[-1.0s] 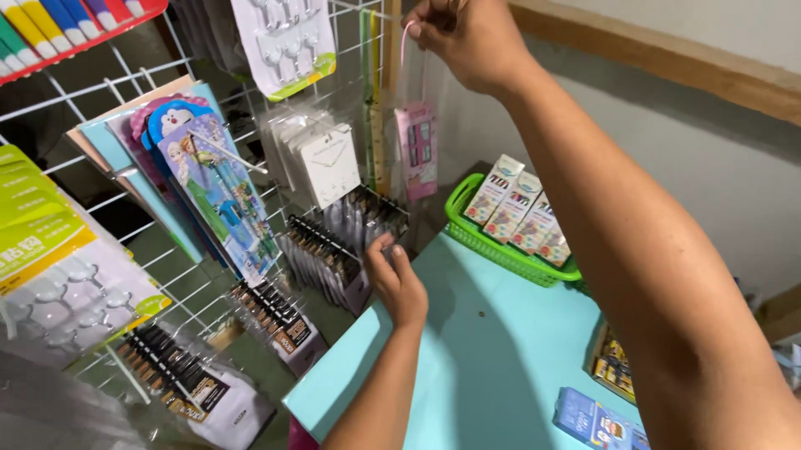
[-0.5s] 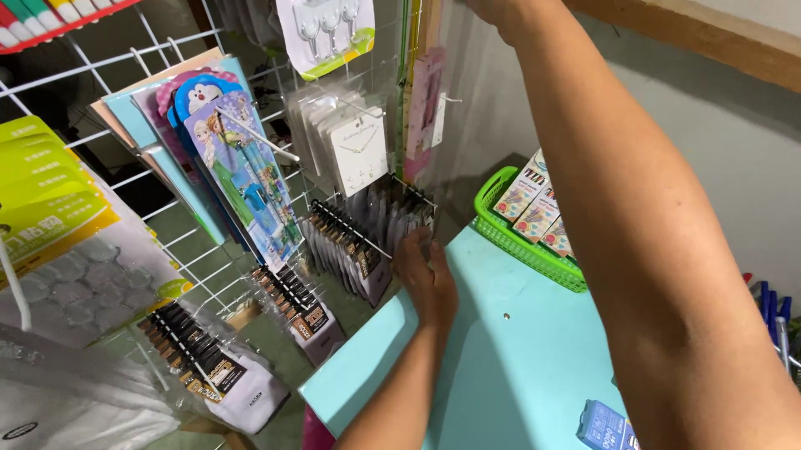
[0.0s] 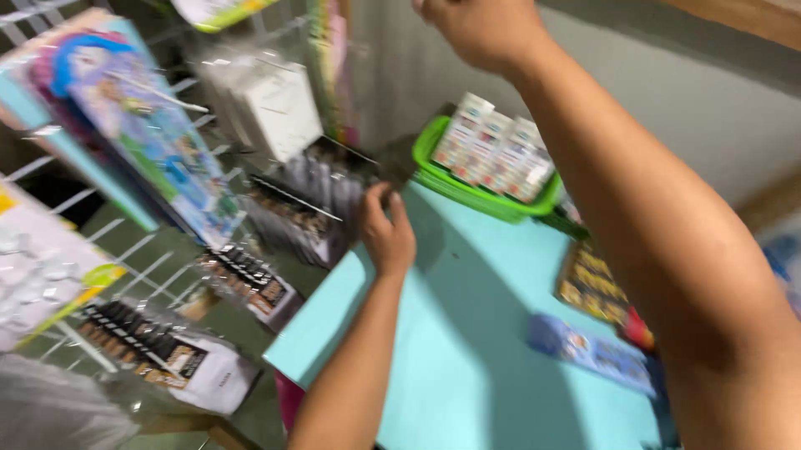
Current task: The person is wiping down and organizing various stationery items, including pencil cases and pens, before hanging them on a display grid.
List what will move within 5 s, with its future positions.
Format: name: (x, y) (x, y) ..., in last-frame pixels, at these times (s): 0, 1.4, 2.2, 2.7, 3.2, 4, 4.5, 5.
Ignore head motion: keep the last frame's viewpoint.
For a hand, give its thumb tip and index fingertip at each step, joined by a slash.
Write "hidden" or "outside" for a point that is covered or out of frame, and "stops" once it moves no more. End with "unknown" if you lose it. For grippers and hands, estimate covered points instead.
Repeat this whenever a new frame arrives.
light blue pen pack: (595, 354) outside outside outside outside outside (729, 355) (744, 378)
left hand: (395, 195)/(386, 186) (735, 396)/(747, 368) (780, 446)/(769, 398) (750, 388)/(740, 338) outside outside (720, 359)/(726, 341) (683, 349)/(724, 381)
right hand: (419, 3)/(437, 7) outside outside outside/(743, 424) outside outside (777, 439)/(772, 413) outside/(760, 438)

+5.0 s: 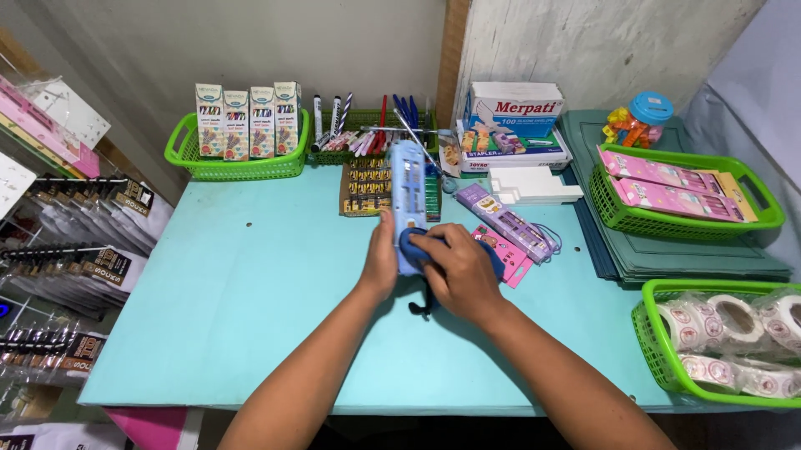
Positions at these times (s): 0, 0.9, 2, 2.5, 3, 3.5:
light blue pen pack: (409, 206) (393, 192) (378, 203) (378, 204) (380, 202) (366, 201)
left hand: (377, 211)/(417, 216) (378, 207)/(408, 216) (374, 203)/(389, 203) (379, 204)/(386, 200) (381, 204)/(387, 203) (365, 194)/(367, 190)
right hand: (425, 264)/(414, 238) (418, 276)/(400, 242) (431, 246)/(430, 229) (431, 244)/(435, 230) (430, 243)/(434, 233) (442, 234)/(455, 200)

